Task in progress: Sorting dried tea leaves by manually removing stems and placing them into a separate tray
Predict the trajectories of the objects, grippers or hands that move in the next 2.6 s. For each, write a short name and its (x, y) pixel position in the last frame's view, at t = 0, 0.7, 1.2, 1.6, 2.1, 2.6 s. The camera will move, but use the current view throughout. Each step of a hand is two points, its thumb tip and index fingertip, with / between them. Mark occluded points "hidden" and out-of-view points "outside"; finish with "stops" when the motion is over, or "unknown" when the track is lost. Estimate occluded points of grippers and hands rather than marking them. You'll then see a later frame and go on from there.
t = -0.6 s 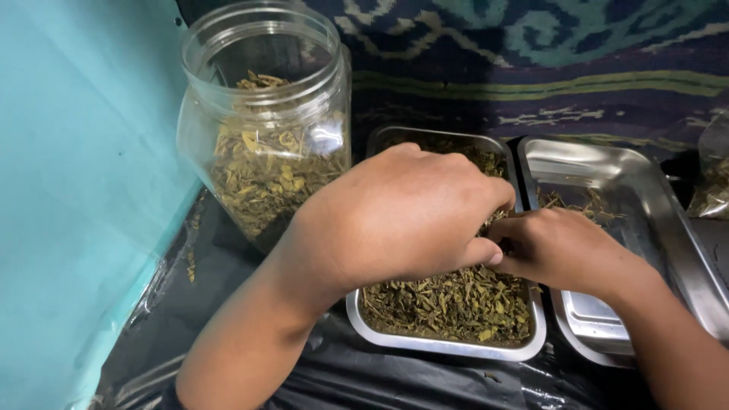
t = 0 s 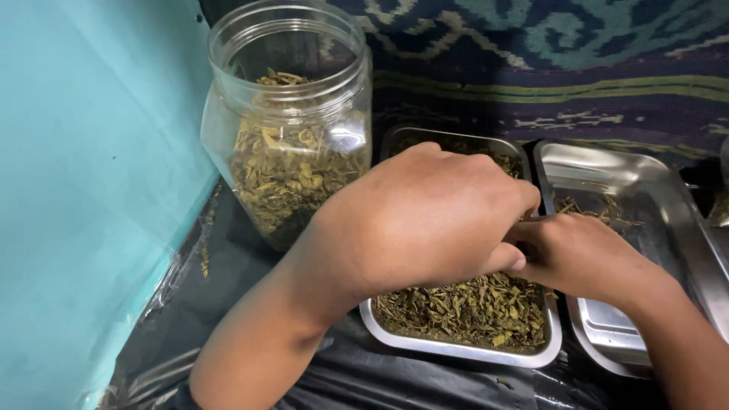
right hand: (508, 263)/(516, 258) (513, 267)/(535, 267) (517, 265)/(538, 269) (516, 264)/(525, 259) (510, 262)/(527, 263) (505, 268)/(504, 250)

